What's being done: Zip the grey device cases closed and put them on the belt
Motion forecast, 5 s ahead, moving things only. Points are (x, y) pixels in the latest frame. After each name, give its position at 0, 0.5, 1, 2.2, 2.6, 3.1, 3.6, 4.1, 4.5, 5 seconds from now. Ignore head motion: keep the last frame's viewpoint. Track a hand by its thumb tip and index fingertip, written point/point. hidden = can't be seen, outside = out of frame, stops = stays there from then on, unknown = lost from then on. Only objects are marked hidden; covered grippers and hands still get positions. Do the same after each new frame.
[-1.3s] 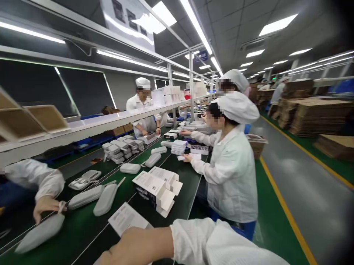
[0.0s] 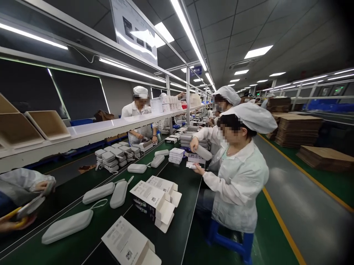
grey zip case with wrist strap: hidden hidden outside outside (54, 240) (126, 181) stops

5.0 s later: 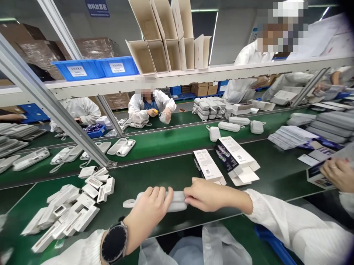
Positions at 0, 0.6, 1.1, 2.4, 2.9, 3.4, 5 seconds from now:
grey zip case with wrist strap: (167, 201) (145, 188) (147, 190) (168, 185) (174, 143) (193, 138) (193, 138)
grey zip case with wrist strap: (97, 149) (97, 149) (97, 149) (97, 149) (122, 140) (131, 139) (195, 171)
left hand: (159, 201)/(170, 189) (159, 198)/(151, 185) (140, 186)/(153, 180) (170, 184)/(164, 169) (135, 146)/(132, 146) (133, 138)/(133, 139) unknown
right hand: (188, 199)/(194, 203) (168, 206)/(171, 211) (168, 193)/(171, 200) (172, 171)/(177, 178) (167, 141)/(172, 140) unknown

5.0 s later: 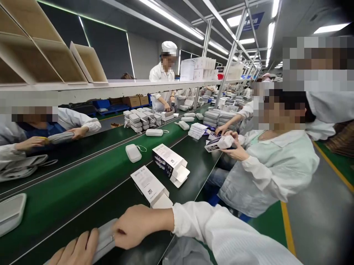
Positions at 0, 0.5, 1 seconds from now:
grey zip case with wrist strap: (102, 239) (113, 229) (87, 227)
right hand: (114, 243)/(125, 240) (131, 225)/(137, 225) (127, 231)/(134, 230)

